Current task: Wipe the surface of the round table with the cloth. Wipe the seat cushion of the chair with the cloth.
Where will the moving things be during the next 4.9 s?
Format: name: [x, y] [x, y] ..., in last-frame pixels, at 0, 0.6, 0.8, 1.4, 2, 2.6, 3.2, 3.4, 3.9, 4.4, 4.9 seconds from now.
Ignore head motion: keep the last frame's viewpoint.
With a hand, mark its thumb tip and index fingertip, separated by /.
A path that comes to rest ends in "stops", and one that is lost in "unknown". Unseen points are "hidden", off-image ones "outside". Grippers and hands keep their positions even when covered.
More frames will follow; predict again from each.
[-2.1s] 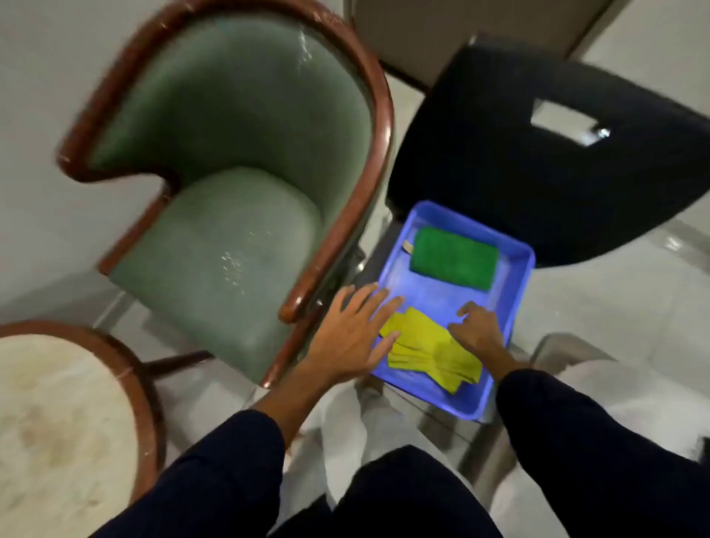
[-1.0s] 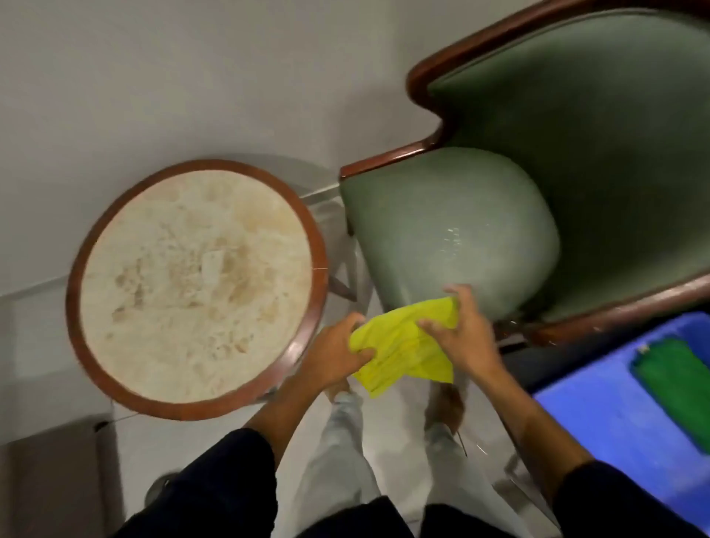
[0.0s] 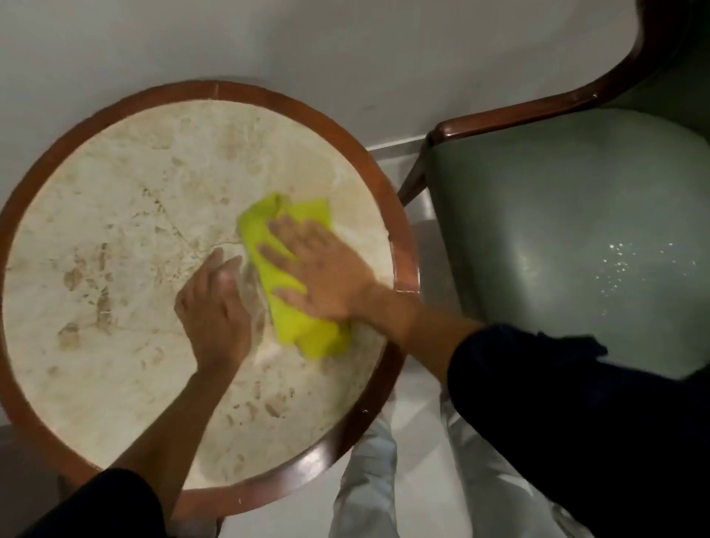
yellow cloth: [294, 275] [447, 369] [614, 336] [672, 263] outside [600, 129] outside outside outside outside [592, 136]
left hand: [220, 271]/[230, 254] [383, 357]/[368, 317] [486, 335]/[468, 293] [523, 213]/[514, 188] [530, 197]/[522, 160] [533, 198]/[517, 159] [531, 201]/[514, 160] [529, 201]/[513, 161] [524, 203]/[512, 162] [525, 204]/[517, 160] [492, 190]/[480, 154]
right hand: [285, 298]/[270, 255] [432, 371]/[452, 369] [556, 325]/[578, 333] [543, 260]/[583, 243] outside [540, 151]/[541, 127] [707, 284]/outside [619, 310]/[656, 312] [649, 353]/[683, 362] [692, 268]/outside [521, 156]/[537, 132]

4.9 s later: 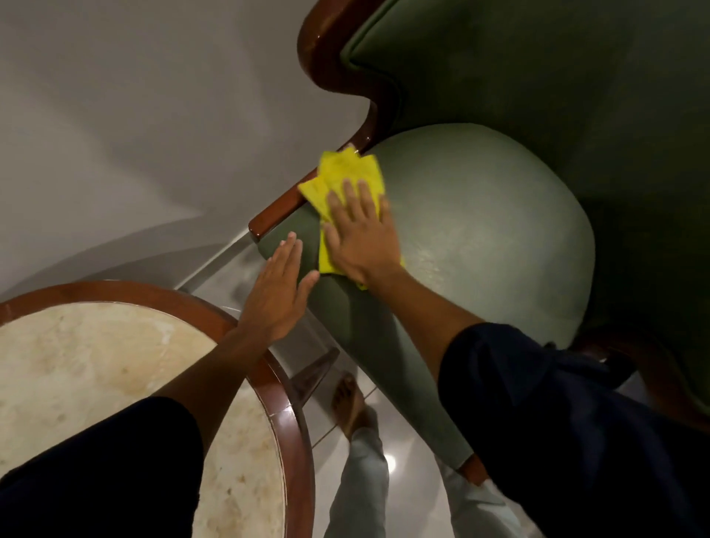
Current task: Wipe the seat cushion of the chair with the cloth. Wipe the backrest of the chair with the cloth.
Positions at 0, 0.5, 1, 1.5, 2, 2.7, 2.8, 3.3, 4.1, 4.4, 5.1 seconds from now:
yellow cloth: [347, 211] [413, 348] [448, 376] outside outside outside outside outside outside outside outside
left hand: [316, 271]/[295, 238] [356, 278]/[344, 254] [470, 339]/[481, 288] outside outside outside outside outside outside [495, 3]/outside outside
right hand: [329, 225]/[335, 193] [412, 382]/[401, 341] [476, 393]/[495, 393] outside outside outside outside outside outside outside outside

